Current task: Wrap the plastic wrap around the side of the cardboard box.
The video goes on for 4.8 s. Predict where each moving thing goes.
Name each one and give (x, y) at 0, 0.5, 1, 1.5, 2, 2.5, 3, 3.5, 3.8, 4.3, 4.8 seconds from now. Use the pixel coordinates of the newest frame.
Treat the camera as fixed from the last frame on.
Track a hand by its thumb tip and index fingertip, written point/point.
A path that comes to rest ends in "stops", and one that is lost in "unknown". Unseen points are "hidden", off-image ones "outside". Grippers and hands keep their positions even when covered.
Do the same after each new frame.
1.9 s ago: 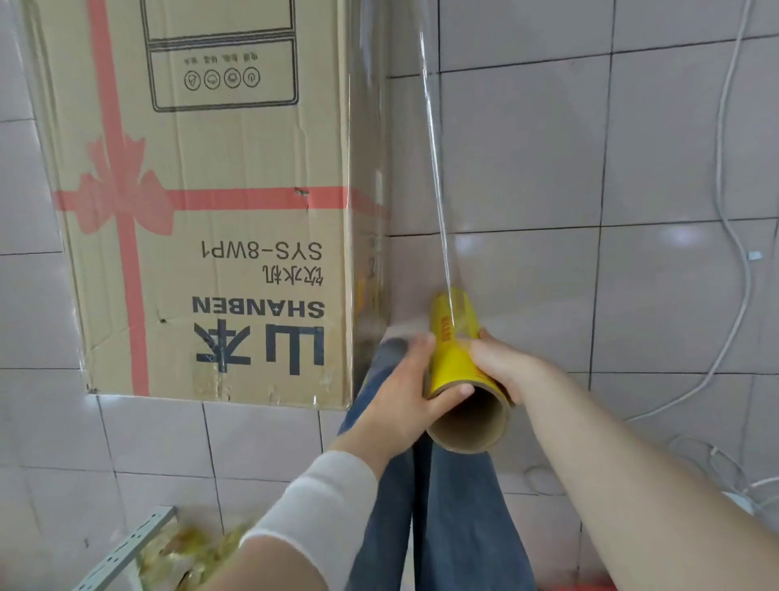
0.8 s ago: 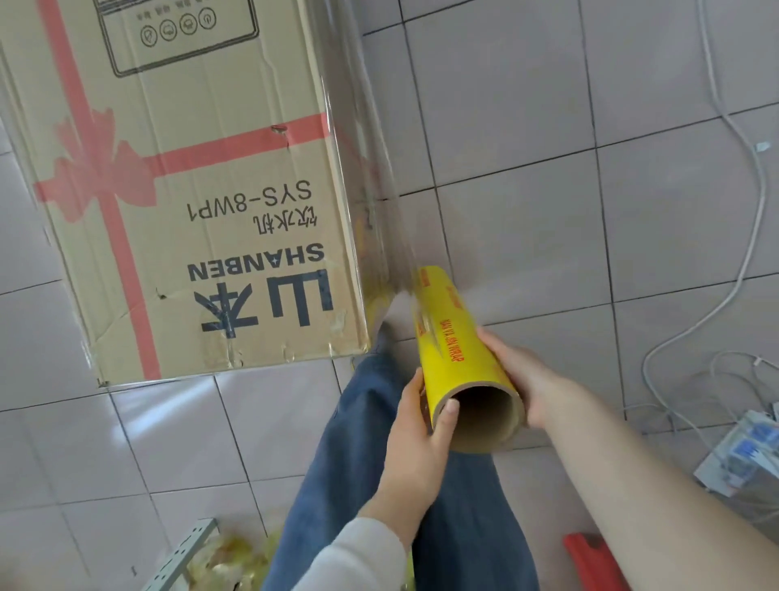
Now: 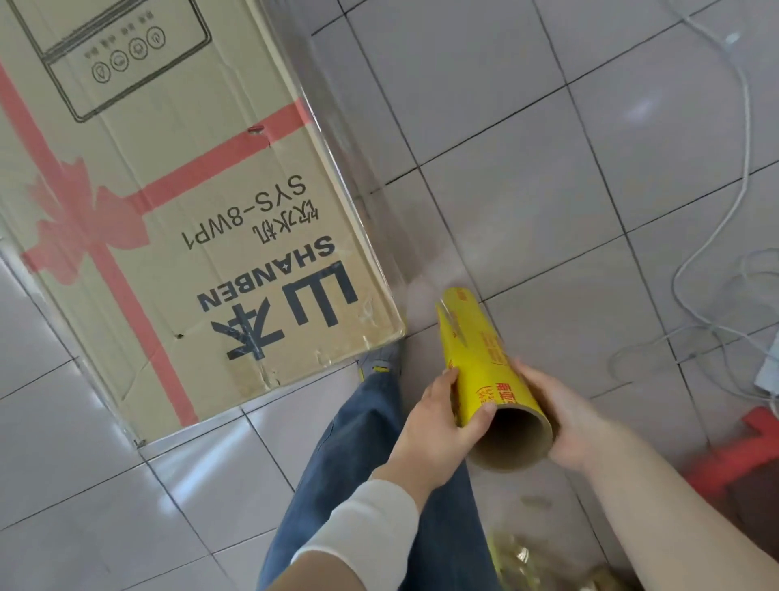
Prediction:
yellow roll of plastic wrap: (487, 375) (462, 406) (453, 424) (422, 433) (401, 469) (370, 475) (310, 481) (280, 513) (266, 497) (209, 494) (167, 521)
left hand: (505, 404)/(463, 365) (479, 423)/(439, 376) (470, 449)/(427, 395) (416, 465)/(404, 412) (420, 504)/(403, 426) (354, 521)/(349, 459) (293, 521)/(306, 481) (263, 548)/(283, 479) (244, 532)/(266, 478) (190, 549)/(232, 487) (132, 554)/(148, 530)
right hand: (502, 364)/(483, 388) (466, 379)/(456, 407) (452, 392)/(453, 410) (436, 410)/(431, 441) (408, 426)/(408, 435) (383, 455)/(368, 470) (342, 471)/(325, 479) (301, 481)/(294, 491) (299, 491)/(291, 490) (244, 465)/(239, 465) (204, 484)/(196, 483)

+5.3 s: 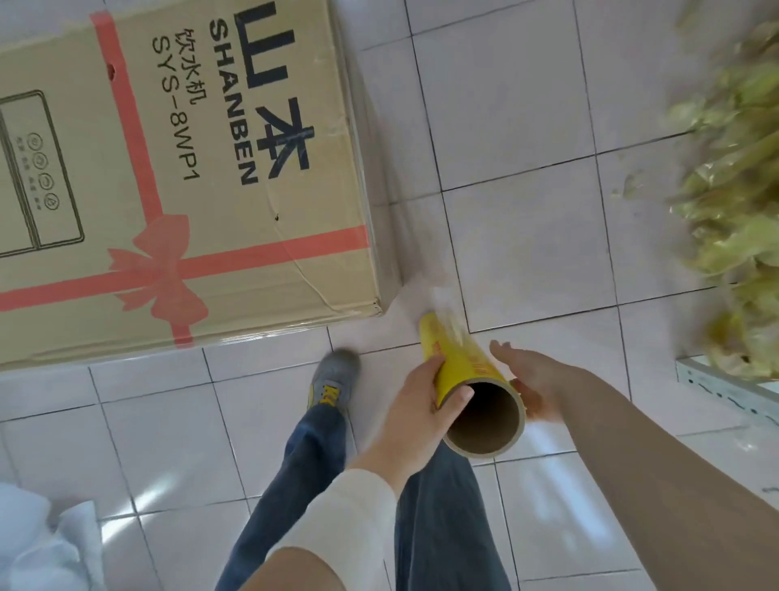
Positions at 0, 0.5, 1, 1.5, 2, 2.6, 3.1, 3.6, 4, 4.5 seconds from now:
yellow roll of plastic wrap: (466, 380) (423, 417) (401, 439) (348, 455) (306, 464) (254, 466) (193, 490) (178, 474) (125, 466) (97, 471)
left hand: (478, 384)/(458, 353) (439, 436)/(422, 381) (399, 458)/(391, 417) (347, 489)/(362, 442) (272, 492)/(292, 459) (237, 496)/(261, 446) (164, 512)/(199, 448) (125, 496)/(142, 487) (89, 512)/(146, 460) (31, 512)/(73, 468)
right hand: (480, 343)/(486, 362) (417, 382)/(434, 392) (405, 411)/(394, 440) (358, 417)/(360, 432) (330, 447)/(310, 458) (281, 456)/(280, 456) (223, 448)/(240, 458) (200, 471)/(202, 465) (159, 446)/(172, 448) (130, 465)/(123, 467)

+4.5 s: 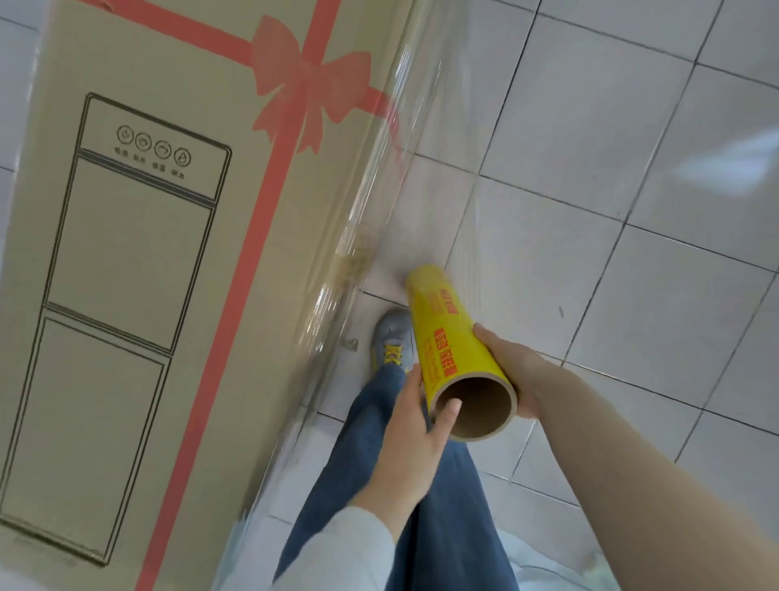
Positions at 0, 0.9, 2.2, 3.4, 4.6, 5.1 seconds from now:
yellow roll of plastic wrap: (454, 351) (409, 426) (384, 501) (355, 567) outside outside
left hand: (458, 394)/(437, 358) (404, 460)/(391, 415) (369, 559)/(361, 515) outside/(358, 540) outside outside
right hand: (468, 329)/(464, 356) (416, 393)/(417, 422) (387, 482)/(393, 485) (371, 514)/(365, 524) outside/(342, 580) outside/(307, 588)

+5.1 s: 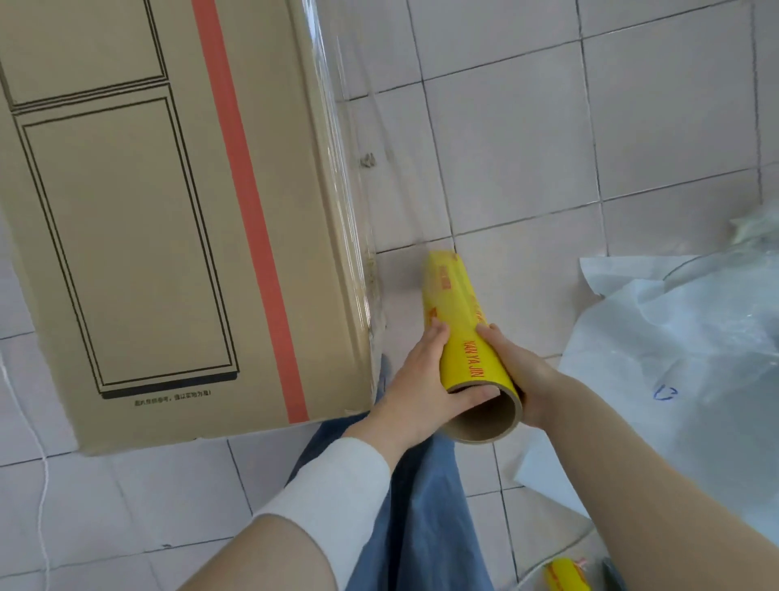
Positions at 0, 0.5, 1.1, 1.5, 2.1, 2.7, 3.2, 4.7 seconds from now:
yellow roll of plastic wrap: (465, 346) (463, 397) (455, 456) (445, 467) (414, 495) (382, 503) (345, 521) (198, 529)
left hand: (497, 386)/(447, 311) (460, 408)/(442, 368) (476, 472)/(441, 405) (440, 505)/(434, 467) (428, 542)/(409, 461) (382, 540)/(371, 472) (324, 589)/(332, 500) (161, 578)/(204, 496)
right hand: (470, 328)/(460, 338) (481, 363)/(476, 382) (453, 413)/(457, 427) (446, 445)/(442, 470) (405, 460)/(409, 463) (397, 471)/(391, 475) (352, 478)/(357, 480) (232, 507)/(216, 500)

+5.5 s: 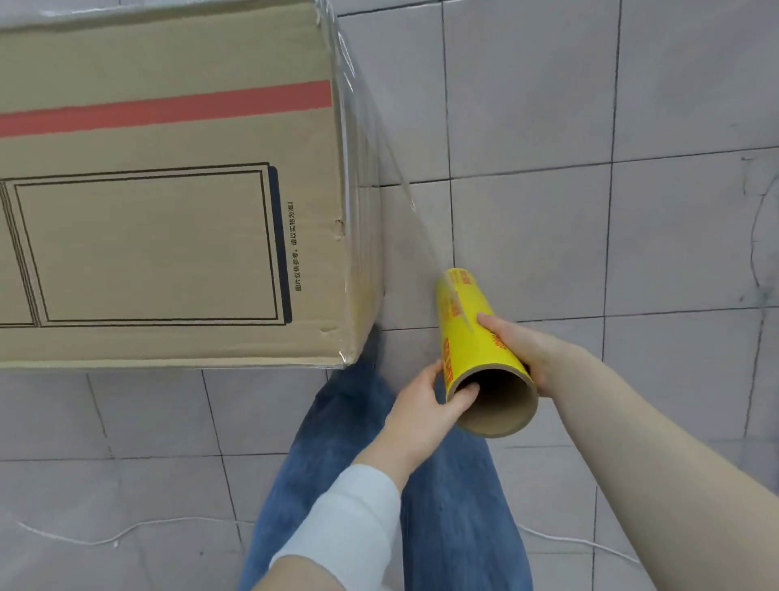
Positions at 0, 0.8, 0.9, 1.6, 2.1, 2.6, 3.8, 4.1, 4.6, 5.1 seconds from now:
yellow roll of plastic wrap: (480, 350) (443, 417) (439, 433) (406, 469) (374, 483) (334, 494) (237, 525) (201, 500) (135, 507) (78, 486)
left hand: (484, 384)/(456, 349) (439, 473)/(428, 427) (441, 484)/(404, 410) (391, 533)/(370, 438) (336, 537)/(353, 468) (307, 541)/(343, 472) (213, 578)/(239, 478) (165, 535)/(210, 471) (97, 547)/(140, 463) (19, 513)/(57, 477)
right hand: (473, 318)/(474, 336) (437, 382)/(443, 386) (431, 389)/(439, 397) (414, 435)/(415, 440) (386, 457)/(384, 458) (351, 463)/(347, 462) (261, 495)/(268, 486) (231, 490)/(250, 485) (167, 475)/(153, 482) (108, 463)/(102, 464)

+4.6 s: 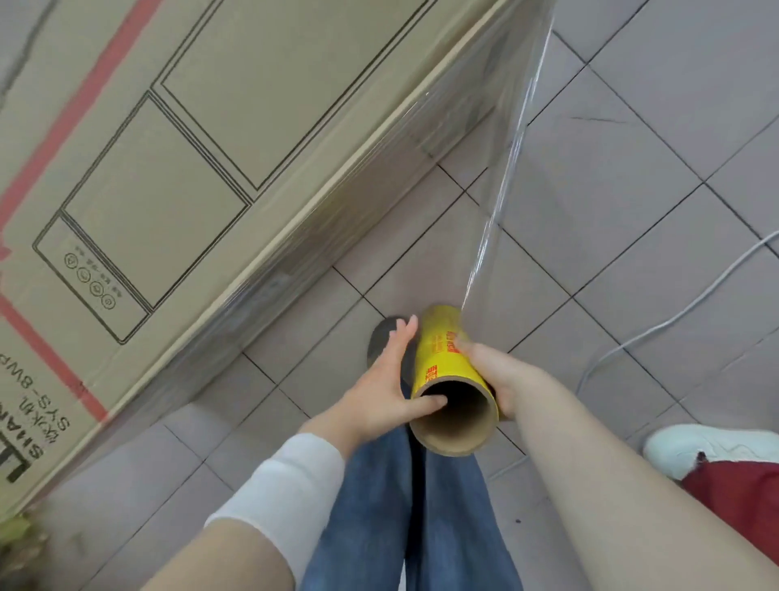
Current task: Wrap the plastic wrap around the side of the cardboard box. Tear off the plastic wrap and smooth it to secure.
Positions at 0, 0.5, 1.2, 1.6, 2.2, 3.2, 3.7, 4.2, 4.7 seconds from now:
yellow roll of plastic wrap: (448, 375) (378, 403) (296, 408) (286, 416) (258, 457) (204, 466) (157, 500) (144, 489) (100, 496)
left hand: (452, 400)/(419, 319) (350, 443)/(354, 400) (253, 432)/(266, 394) (266, 420)/(281, 380) (205, 484)/(216, 447) (166, 470)/(176, 455) (93, 522)/(121, 498) (93, 486)/(116, 460) (49, 507)/(85, 483)
right hand: (449, 338)/(439, 369) (386, 368)/(379, 390) (321, 377)/(304, 400) (318, 370)/(304, 408) (284, 416)/(281, 436) (247, 422)/(231, 427) (194, 456)/(183, 471) (174, 468)/(189, 457) (89, 482)/(117, 484)

